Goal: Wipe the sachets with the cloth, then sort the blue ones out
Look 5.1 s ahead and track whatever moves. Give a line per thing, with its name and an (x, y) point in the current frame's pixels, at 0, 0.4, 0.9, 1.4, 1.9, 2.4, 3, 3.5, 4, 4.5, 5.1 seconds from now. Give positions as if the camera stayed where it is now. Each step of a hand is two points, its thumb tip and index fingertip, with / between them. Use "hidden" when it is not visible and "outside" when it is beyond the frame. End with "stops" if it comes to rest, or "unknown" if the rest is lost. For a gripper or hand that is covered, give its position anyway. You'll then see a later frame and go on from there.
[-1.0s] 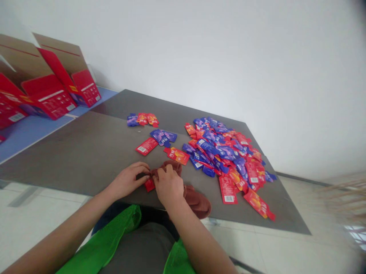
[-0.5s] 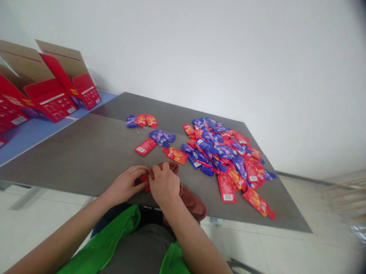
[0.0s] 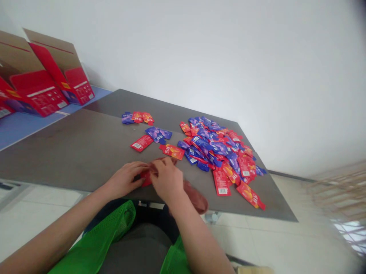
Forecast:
brown cloth: (186, 190) (196, 199) (190, 193) (182, 192) (184, 192) (179, 190) (180, 194) (183, 194) (197, 191) stops
red sachet: (148, 178) (154, 176) (151, 176) (149, 177) (147, 178) hidden hidden (148, 177) (158, 174) (161, 179) (160, 172)
left hand: (145, 179)/(151, 173) (145, 179)/(151, 173) (145, 179)/(151, 174) (146, 180)/(150, 173) (146, 180)/(151, 173) (145, 180)/(151, 173) (146, 180)/(150, 173) (146, 180)/(150, 172) (146, 184)/(151, 172) (154, 194)/(158, 181) (148, 177)/(160, 177)
right hand: (156, 171)/(157, 167) (167, 172)/(168, 170) (160, 172)/(162, 170) (153, 172)/(156, 171) (155, 171)/(158, 170) (152, 174)/(154, 173) (153, 171)/(156, 173) (158, 171)/(160, 172) (182, 182)/(182, 183) (178, 181)/(179, 181) (176, 182)/(177, 183)

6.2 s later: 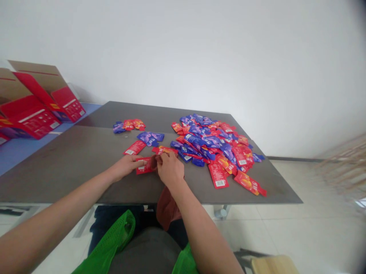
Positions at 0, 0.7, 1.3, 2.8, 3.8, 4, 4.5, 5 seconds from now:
brown cloth: (167, 198) (171, 178) (169, 195) (164, 201) (157, 183) (166, 195) (167, 185) (170, 183)
red sachet: (147, 165) (140, 172) (146, 167) (148, 177) (149, 164) (151, 172) (149, 171) (157, 145)
left hand: (149, 163)/(150, 165) (147, 167)/(147, 171) (145, 167)/(145, 168) (147, 171)/(150, 174) (146, 172)/(149, 175) (147, 171)/(149, 173) (146, 170)/(146, 175) (158, 141)/(153, 146)
right hand: (156, 159)/(159, 159) (152, 169)/(153, 168) (161, 165)/(163, 164) (157, 168)/(159, 166) (147, 174)/(148, 171) (163, 161)/(165, 161) (165, 172)/(167, 173) (165, 185)/(168, 188)

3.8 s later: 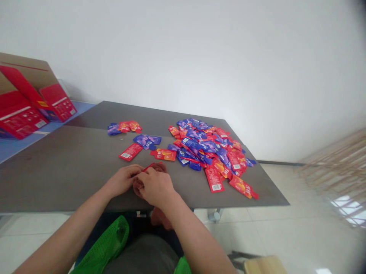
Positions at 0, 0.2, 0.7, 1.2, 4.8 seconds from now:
brown cloth: (156, 189) (164, 201) (165, 190) (168, 189) (169, 189)
red sachet: (146, 169) (148, 178) (147, 176) (157, 150) hidden
left hand: (144, 177)/(146, 180) (145, 176)/(147, 178) (144, 175)/(143, 180) (158, 146)/(152, 151) unknown
right hand: (145, 179)/(146, 176) (162, 166)/(164, 166) (163, 177)/(165, 178) (163, 191)/(166, 194) (162, 195)/(164, 196)

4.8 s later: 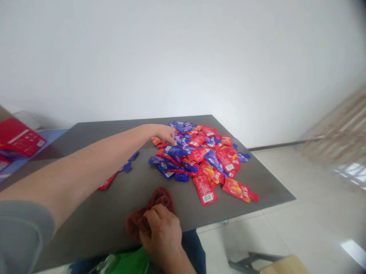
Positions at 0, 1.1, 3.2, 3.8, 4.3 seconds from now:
brown cloth: (150, 214) (151, 219) (149, 217) (150, 215) (147, 226)
blue sachet: (126, 166) (126, 166) (113, 158) (101, 167) (111, 213)
right hand: (141, 226)/(144, 226) (144, 224)/(145, 227) (148, 227)/(146, 225) (149, 224)/(147, 225) (151, 217)/(151, 218)

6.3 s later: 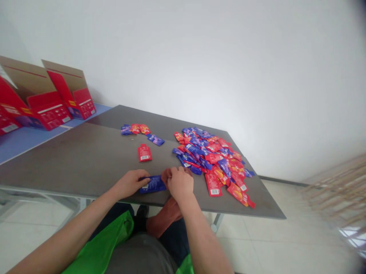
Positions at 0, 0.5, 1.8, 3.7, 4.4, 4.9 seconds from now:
brown cloth: (170, 200) (168, 204) (166, 197) (181, 198) stops
blue sachet: (152, 184) (153, 184) (151, 184) (156, 185) (156, 182) (154, 173)
right hand: (171, 174)/(172, 174) (171, 175)/(171, 175) (162, 180)/(164, 179) (183, 183)/(185, 182) stops

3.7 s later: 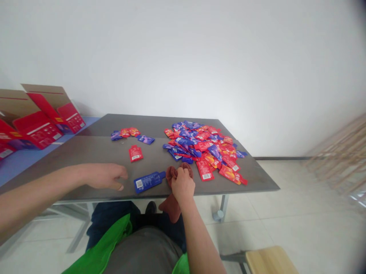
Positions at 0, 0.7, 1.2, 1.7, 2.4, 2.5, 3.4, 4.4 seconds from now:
brown cloth: (174, 190) (174, 189) (174, 187) (144, 173) (152, 174) (160, 187) (155, 187) (160, 189)
blue sachet: (148, 182) (148, 179) (145, 171) (148, 168) (143, 174) (143, 175) (137, 180) (142, 177)
right hand: (175, 175)/(177, 175) (174, 175)/(176, 174) (175, 176)/(176, 176) (130, 177)/(133, 176) (139, 171)/(141, 169) (149, 164)/(150, 165) (143, 170)/(143, 170) (153, 168)/(154, 169)

